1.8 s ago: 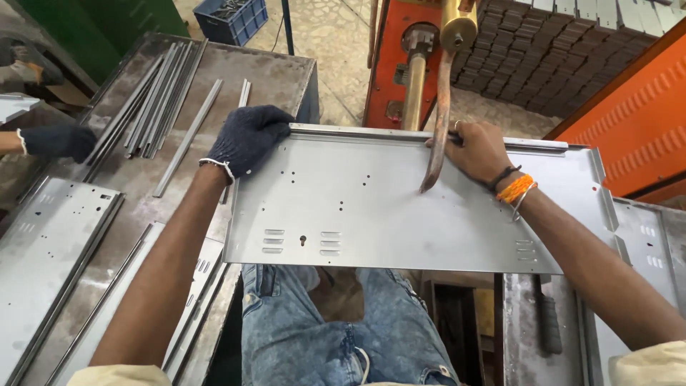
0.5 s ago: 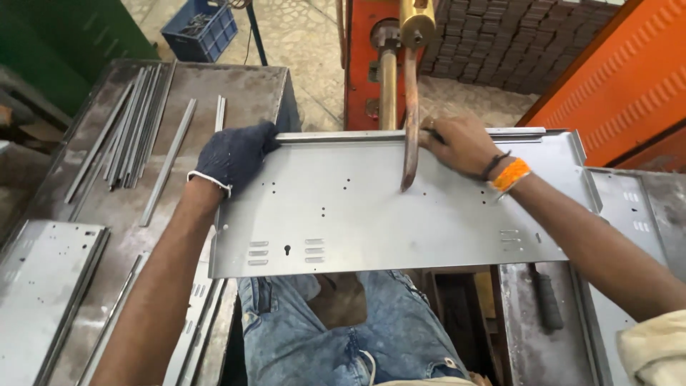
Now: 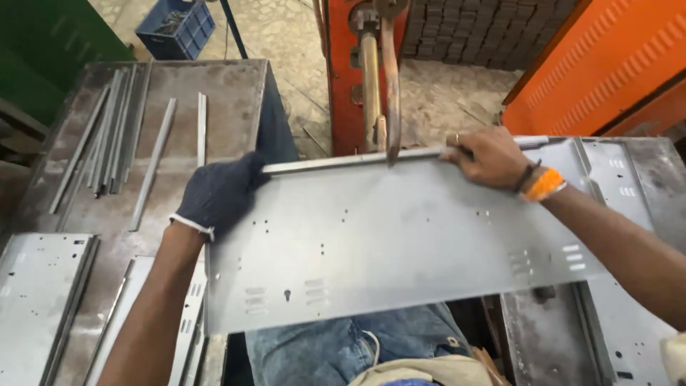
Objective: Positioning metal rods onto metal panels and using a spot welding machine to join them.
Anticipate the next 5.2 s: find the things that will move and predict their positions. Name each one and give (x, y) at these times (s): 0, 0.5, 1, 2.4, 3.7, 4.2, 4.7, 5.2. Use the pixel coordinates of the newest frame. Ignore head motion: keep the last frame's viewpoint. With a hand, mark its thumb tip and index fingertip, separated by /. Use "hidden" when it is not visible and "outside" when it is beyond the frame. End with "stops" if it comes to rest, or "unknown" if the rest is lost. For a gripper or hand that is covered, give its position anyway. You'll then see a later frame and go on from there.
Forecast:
perforated metal panel: (397, 236) (409, 226) (428, 220) (562, 220) (390, 237) (370, 238) (298, 273) (345, 309)
long metal guide bar: (405, 154) (410, 158) (414, 156) (525, 151) (336, 155) (337, 162) (258, 177) (278, 202)
thin metal rod: (405, 160) (411, 163) (416, 160) (529, 156) (340, 161) (339, 166) (261, 184) (282, 210)
left hand: (260, 173)/(257, 165) (265, 176)/(262, 167) (272, 173)/(268, 165) (368, 133)/(371, 107) (327, 169)/(321, 145) (371, 169)/(344, 169) (302, 180)/(279, 184) (319, 208)/(293, 209)
right hand: (442, 155)/(452, 151) (450, 159)/(459, 158) (453, 160)/(461, 152) (542, 159)/(575, 152) (423, 153)/(436, 155) (418, 163)/(436, 164) (429, 158)/(431, 155) (439, 176)/(435, 172)

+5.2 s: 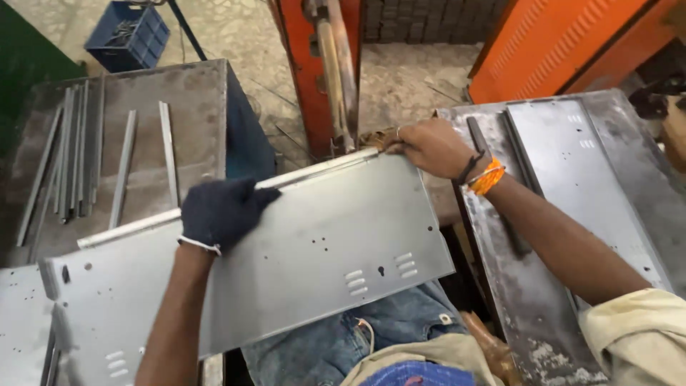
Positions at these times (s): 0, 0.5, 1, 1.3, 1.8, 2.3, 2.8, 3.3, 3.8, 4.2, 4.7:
perforated metal panel: (247, 273) (308, 280) (293, 297) (199, 352) outside (107, 355) stops
perforated metal panel: (584, 204) (584, 204) (584, 204) (584, 204) (584, 204) (584, 204) (592, 189) (552, 221) (488, 177) (395, 197) (347, 169)
long metal guide bar: (236, 197) (331, 212) (451, 200) (460, 226) (313, 255) (538, 252) (576, 238) (538, 222) (531, 178) (459, 165) (478, 138)
thin metal rod: (236, 203) (311, 225) (271, 245) (148, 311) outside hidden hidden hidden hidden hidden hidden
left hand: (278, 196)/(254, 202) (329, 237)/(310, 219) (292, 242)/(281, 239) (156, 297)/(158, 304) (199, 286)/(195, 271) (449, 237)/(453, 232) (472, 241)/(473, 244) (523, 264)/(519, 240) (415, 227)/(408, 185) (336, 249)/(331, 211) (228, 200)/(199, 162)
right hand: (395, 149)/(391, 146) (389, 202)/(385, 186) (488, 205)/(496, 192) (490, 245)/(495, 242) (356, 259)/(365, 253) (512, 230)/(520, 226) (564, 235)/(567, 226) (529, 227)/(533, 229) (520, 203)/(509, 199) (446, 214)/(444, 201) (489, 141)/(498, 131)

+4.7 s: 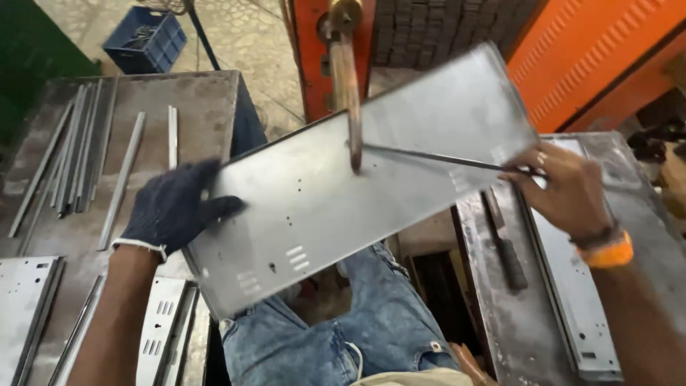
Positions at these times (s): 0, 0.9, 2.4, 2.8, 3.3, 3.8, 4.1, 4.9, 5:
long metal guide bar: (488, 166) (364, 121) (388, 128) (364, 119) (352, 119) (362, 117) (357, 115) (344, 120) (343, 120)
thin metal rod: hidden hidden (170, 171) (137, 147) (199, 217) (356, 126) (358, 122) (346, 126) (345, 126)
left hand: (239, 201)/(216, 162) (220, 138)/(220, 133) (167, 227)/(156, 223) (145, 245)/(148, 237) (14, 298)/(39, 279) (234, 149)/(231, 146) (221, 130)/(208, 119) (203, 145)/(203, 141) (201, 144)/(202, 137)
right hand: (498, 170)/(507, 161) (393, 118)/(391, 115) (408, 140)/(410, 130) (396, 119)/(393, 114) (368, 114)/(368, 109) (371, 116)/(370, 112) (374, 118)/(374, 112) stops

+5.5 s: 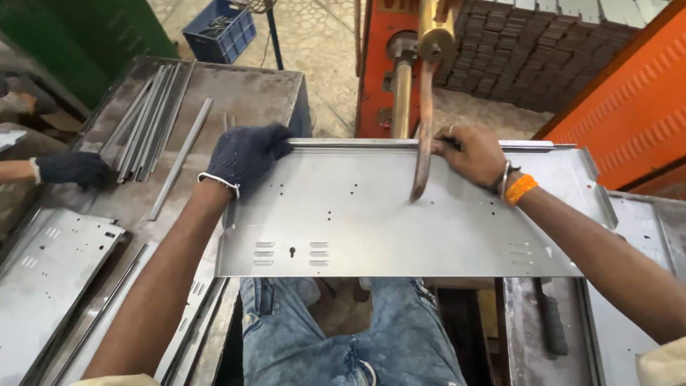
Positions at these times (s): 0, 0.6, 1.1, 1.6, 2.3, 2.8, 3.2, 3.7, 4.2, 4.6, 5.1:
perforated metal panel: (413, 209) (421, 243) (422, 246) (491, 246) (553, 255) (573, 257) (431, 237) (371, 230) (378, 238) (371, 241) (342, 244)
long metal guide bar: (418, 143) (424, 172) (430, 176) (492, 179) (534, 181) (548, 183) (430, 164) (367, 160) (371, 169) (364, 173) (326, 169)
thin metal rod: (418, 149) (424, 177) (429, 181) (490, 185) (533, 187) (547, 189) (428, 169) (366, 165) (370, 174) (363, 178) (325, 174)
left hand: (286, 143)/(287, 135) (292, 167)/(291, 159) (300, 173)/(297, 165) (357, 173)/(352, 169) (400, 145)/(400, 122) (416, 154)/(417, 133) (316, 165)/(303, 152) (345, 165)/(338, 154) (387, 178)/(363, 174) (390, 182)/(358, 183) (356, 179)/(324, 180)
right hand: (436, 146)/(440, 140) (440, 174)/(454, 174) (443, 181)/(449, 177) (485, 187)/(515, 192) (527, 186)/(563, 196) (540, 190)/(573, 195) (484, 177)/(498, 170) (449, 173)/(465, 178) (449, 182)/(464, 185) (449, 187)/(458, 185) (457, 182)/(460, 173)

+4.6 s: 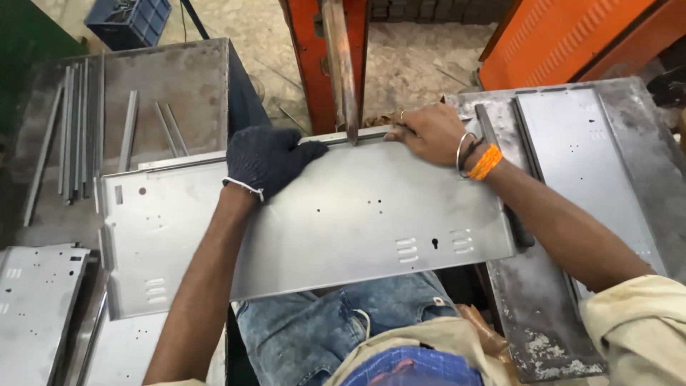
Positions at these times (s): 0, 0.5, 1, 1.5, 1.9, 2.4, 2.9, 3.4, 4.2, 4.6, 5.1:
perforated metal panel: (305, 217) (275, 229) (277, 226) (214, 253) (204, 279) (193, 336) (170, 364) outside (130, 352) stops
perforated metal panel: hidden hidden hidden hidden hidden (559, 222) (559, 222) (559, 222) (559, 222) (647, 202) (586, 208)
long metal guide bar: (300, 144) (257, 151) (265, 156) (207, 177) (208, 199) (233, 250) (230, 264) (336, 234) (422, 244) (588, 212) (580, 191)
thin metal rod: (300, 149) (257, 156) (265, 162) (208, 182) (209, 205) (224, 259) (218, 274) outside hidden hidden hidden
left hand: (326, 146)/(296, 156) (289, 153)/(259, 162) (292, 162)/(263, 171) (240, 179)/(209, 191) (242, 200)/(220, 206) (248, 266)/(222, 264) (235, 279)/(211, 276) (83, 385)/(84, 384) (383, 227)/(396, 235) (450, 244)/(452, 245) (496, 240)/(491, 227)
right hand: (392, 136)/(402, 131) (398, 129)/(400, 119) (403, 132)/(403, 123) (389, 136)/(388, 133) (381, 146)/(379, 142) (318, 231)/(304, 199) (299, 230)/(310, 213) (380, 236)/(388, 227) (419, 253)/(429, 249) (573, 205)/(583, 201) (540, 189)/(551, 183)

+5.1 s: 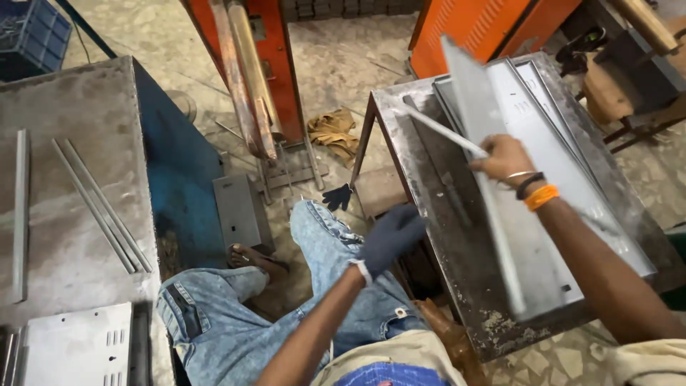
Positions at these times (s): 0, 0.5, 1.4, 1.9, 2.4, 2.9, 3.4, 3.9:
perforated metal panel: (498, 182) (386, 166) (206, 213) (204, 181) (237, 205) (215, 180) (218, 204) (233, 192)
long metal guide bar: (504, 163) (492, 110) (445, 136) (448, 98) (446, 95) (334, 89) (254, 97) (272, 95)
left hand: (425, 225)/(422, 212) (369, 199)/(361, 158) (213, 234)/(205, 201) (252, 220)/(269, 214) (150, 157)/(175, 163) (127, 153)/(122, 141) (136, 160)/(129, 135) (72, 100)/(57, 78)
right hand: (468, 167)/(478, 159) (486, 120)/(478, 121) (446, 131)/(441, 140) (447, 102)/(453, 95) (442, 102)/(448, 94) (331, 95)/(332, 85) (267, 93)/(277, 78) (300, 91)/(307, 85)

